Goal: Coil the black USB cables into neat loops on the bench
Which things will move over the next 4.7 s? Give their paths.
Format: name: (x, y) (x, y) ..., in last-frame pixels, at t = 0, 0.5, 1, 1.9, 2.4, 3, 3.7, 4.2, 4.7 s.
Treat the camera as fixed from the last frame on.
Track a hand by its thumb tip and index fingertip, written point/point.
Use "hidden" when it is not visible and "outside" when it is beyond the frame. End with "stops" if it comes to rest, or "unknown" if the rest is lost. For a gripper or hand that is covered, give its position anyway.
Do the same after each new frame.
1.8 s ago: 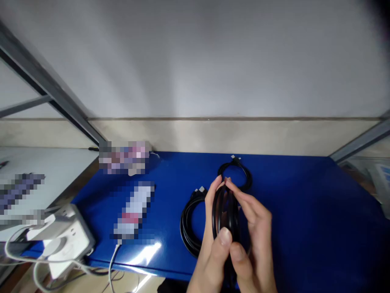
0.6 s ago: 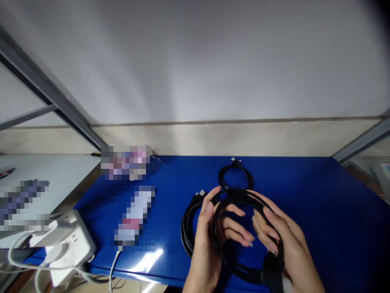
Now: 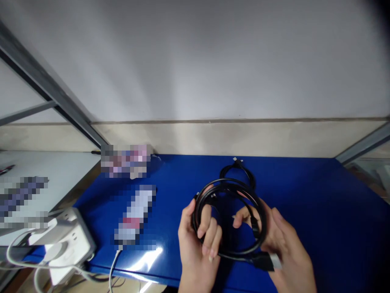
black USB cable: (230, 220) (236, 213) (241, 246) (222, 213) (233, 220) (238, 221) (235, 222) stops
left hand: (196, 200)/(198, 232) (205, 202)/(212, 227) (209, 194)/(228, 223) (191, 198)/(201, 212) (208, 195)/(220, 197) (207, 194)/(209, 212) (215, 196)/(215, 207) (210, 198)/(208, 212) (211, 199)/(206, 192)
right hand: (272, 207)/(245, 200) (266, 200)/(246, 196) (258, 206)/(254, 219) (255, 207)/(244, 202) (261, 200)/(247, 194) (270, 208)/(257, 196) (264, 206)/(254, 198) (245, 205)/(242, 212) (250, 207)/(251, 220)

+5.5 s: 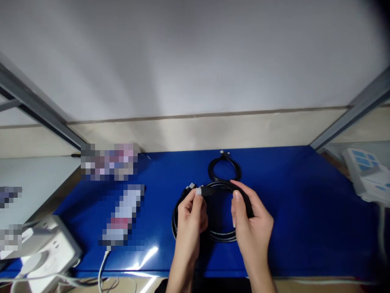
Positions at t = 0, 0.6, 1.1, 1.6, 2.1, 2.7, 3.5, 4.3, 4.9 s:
black USB cable: (223, 211) (223, 215) (223, 210) (215, 209) (220, 209) (222, 207) (223, 202) (216, 203) (218, 202)
left hand: (204, 188)/(205, 205) (204, 189)/(206, 210) (212, 192)/(205, 189) (196, 189)/(199, 190) (200, 189)/(199, 188) (199, 189)/(202, 185) (201, 186)/(205, 181) (202, 191)/(205, 192) (196, 187)/(199, 184)
right hand: (236, 192)/(233, 185) (235, 191)/(231, 200) (240, 189)/(238, 189) (235, 190)/(231, 179) (240, 188)/(235, 179) (241, 187)/(237, 180) (244, 192)/(240, 180) (233, 192)/(228, 186) (232, 191)/(232, 182)

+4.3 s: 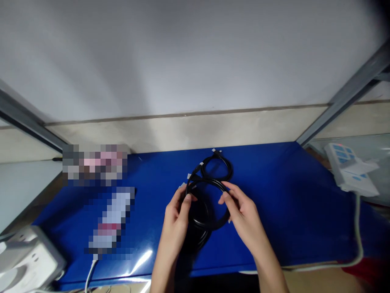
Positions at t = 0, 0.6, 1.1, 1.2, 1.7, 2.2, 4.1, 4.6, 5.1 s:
black USB cable: (208, 202) (209, 200) (210, 198) (211, 192) (218, 163) (217, 166) stops
left hand: (192, 191)/(196, 191) (187, 187)/(190, 183) (188, 187)/(193, 185) (190, 179)/(194, 177) (208, 162)/(208, 155) (205, 165)/(207, 152) unknown
right hand: (224, 190)/(220, 184) (223, 189)/(223, 180) (222, 187)/(222, 182) (225, 182)/(224, 175) (223, 158)/(225, 152) (225, 164)/(225, 155) unknown

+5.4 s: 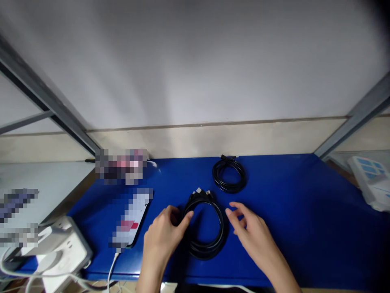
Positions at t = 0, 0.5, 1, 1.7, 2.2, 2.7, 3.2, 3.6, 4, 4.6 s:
black USB cable: (204, 224) (204, 223) (222, 212) (225, 206) (224, 207) (213, 201) (214, 203) (211, 203) (216, 202) (220, 204)
left hand: (188, 211)/(180, 216) (185, 211)/(183, 210) (205, 198)/(203, 201) (204, 190)/(212, 185) (198, 190)/(200, 198) (180, 198)/(189, 193) (201, 195)/(204, 183) (203, 196)/(201, 182) (210, 196)/(208, 189) (208, 198)/(207, 196)
right hand: (229, 209)/(228, 205) (220, 211)/(220, 212) (234, 199)/(233, 193) (242, 189)/(242, 209) (240, 195)/(240, 214) (244, 193)/(241, 204) (208, 219)/(223, 183) (209, 222)/(209, 200) (228, 206)/(223, 206) (241, 206)/(231, 204)

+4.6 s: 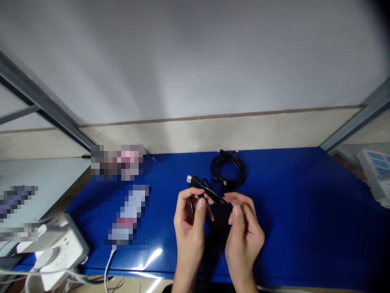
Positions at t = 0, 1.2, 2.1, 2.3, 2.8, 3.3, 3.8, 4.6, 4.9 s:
black USB cable: (214, 205) (206, 212) (224, 221) (222, 225) (221, 231) (232, 190) (237, 195) (218, 213) (218, 210)
left hand: (202, 198)/(201, 196) (192, 206)/(195, 180) (172, 198)/(166, 191) (170, 198)/(169, 200) (189, 191)/(188, 185) (179, 191)/(172, 181) (168, 193)/(169, 195) (168, 191)/(190, 189) (195, 201)/(200, 191)
right hand: (237, 206)/(227, 203) (211, 236)/(207, 240) (262, 237)/(269, 204) (265, 239)/(265, 194) (270, 239)/(261, 185) (278, 199)/(273, 184) (294, 195)/(283, 189) (217, 221)/(222, 200) (222, 211)/(220, 205)

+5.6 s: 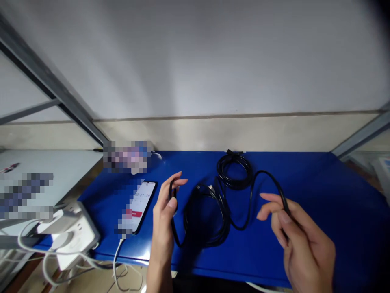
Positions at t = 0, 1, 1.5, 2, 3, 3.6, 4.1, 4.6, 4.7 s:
black USB cable: (229, 213) (221, 201) (227, 201) (231, 204) (229, 220) (230, 200) stops
left hand: (173, 193)/(184, 182) (182, 187)/(192, 200) (168, 199)/(167, 218) (172, 205)/(178, 232) (167, 189)/(175, 175) (177, 187)/(185, 183) (189, 186)/(191, 182) unknown
right hand: (277, 208)/(266, 200) (225, 210)/(224, 210) (254, 204)/(251, 207) (259, 205)/(258, 210) (303, 220)/(295, 191) (285, 189)/(269, 181) (274, 189)/(258, 185) (285, 189)/(260, 187) (284, 189)/(258, 186)

